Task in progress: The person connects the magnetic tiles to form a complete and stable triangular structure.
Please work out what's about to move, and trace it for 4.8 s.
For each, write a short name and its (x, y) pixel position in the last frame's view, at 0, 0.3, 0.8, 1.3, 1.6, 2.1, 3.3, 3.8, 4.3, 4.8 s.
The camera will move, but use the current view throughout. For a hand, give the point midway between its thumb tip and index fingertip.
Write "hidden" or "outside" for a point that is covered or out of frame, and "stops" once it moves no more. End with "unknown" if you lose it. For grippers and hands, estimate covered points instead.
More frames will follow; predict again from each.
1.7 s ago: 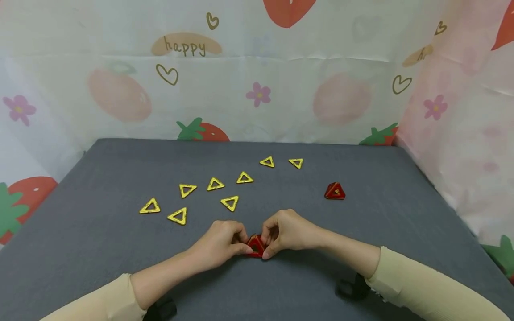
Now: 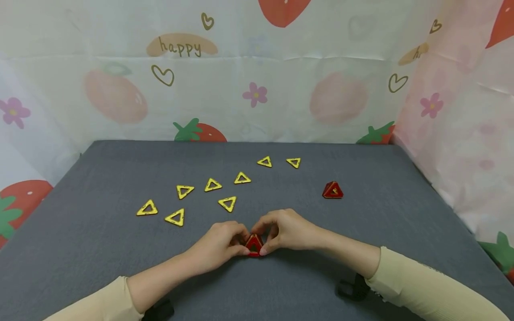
red magnetic tile pyramid: (254, 245) (254, 245) (255, 243) (274, 217) (301, 206) (342, 208) (349, 212) (344, 215) stops
left hand: (248, 242) (248, 241) (248, 240) (267, 217) (292, 204) (328, 207) (335, 207) (318, 201) (242, 183) (232, 198)
right hand: (253, 238) (252, 238) (256, 235) (271, 211) (296, 200) (333, 201) (338, 201) (338, 186) (308, 168) (284, 152)

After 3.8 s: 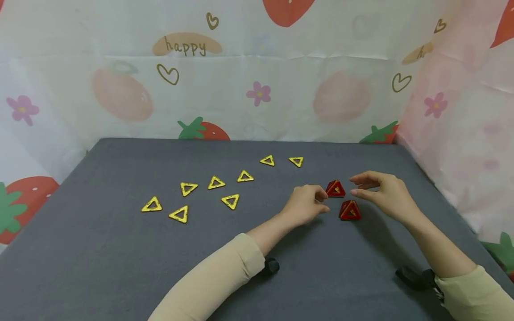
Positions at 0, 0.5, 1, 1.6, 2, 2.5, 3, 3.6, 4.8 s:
yellow and red triangle tile: (230, 201) (230, 201) (230, 201) (231, 200) (231, 200) (231, 200) (239, 209) (265, 238) (266, 242)
left hand: (320, 199) (244, 182) (235, 196) (235, 198) (235, 197) (235, 198) (238, 200) (266, 228) (262, 235)
right hand: (340, 185) (310, 166) (287, 151) (290, 155) (294, 157) stops

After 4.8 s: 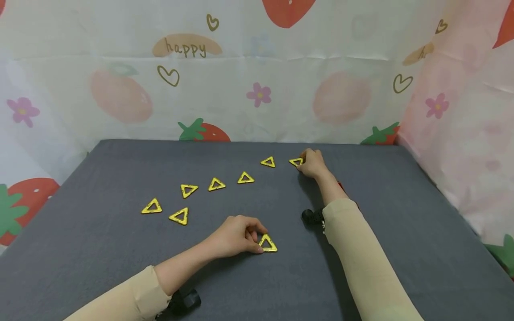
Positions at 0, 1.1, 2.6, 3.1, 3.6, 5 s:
yellow and red triangle tile: (297, 162) (294, 153) (278, 232) (277, 237) (274, 237) (273, 238)
right hand: (293, 160) (290, 150) (273, 227) (271, 233) (267, 235) (266, 238)

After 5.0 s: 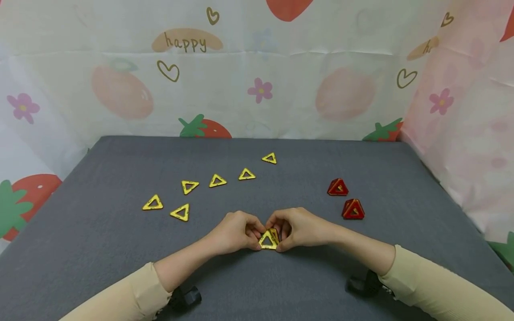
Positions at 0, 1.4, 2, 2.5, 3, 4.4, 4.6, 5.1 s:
yellow and red triangle tile: (181, 213) (181, 213) (183, 212) (183, 212) (193, 212) (252, 229) (254, 232) (258, 234)
left hand: (260, 236) (189, 204) (190, 208) (190, 208) (197, 205) (250, 223) (253, 226) (257, 229)

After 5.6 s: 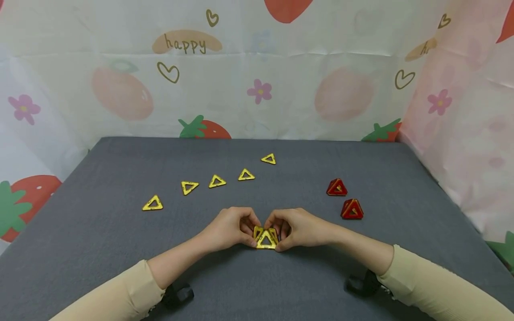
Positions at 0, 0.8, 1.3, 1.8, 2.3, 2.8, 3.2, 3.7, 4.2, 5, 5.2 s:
left hand: (256, 232) (259, 233) (260, 233) (260, 234) (260, 235) (259, 235) (252, 232) (195, 188) (159, 191) (161, 197) (161, 198)

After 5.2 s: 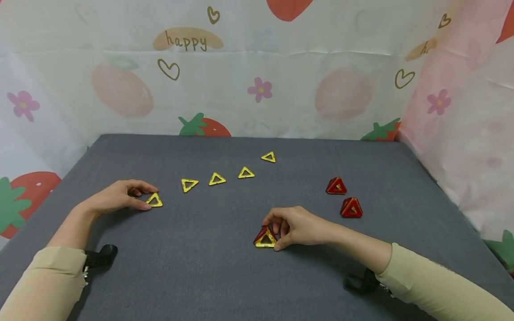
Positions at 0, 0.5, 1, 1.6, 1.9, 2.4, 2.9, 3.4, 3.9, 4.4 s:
yellow and red triangle tile: (153, 202) (151, 202) (161, 201) (193, 204) (215, 214) (241, 230) (264, 236) (268, 236) stops
left hand: (161, 195) (158, 195) (166, 197) (195, 203) (215, 215) (239, 228) (260, 231) (265, 229) (265, 231) (263, 232)

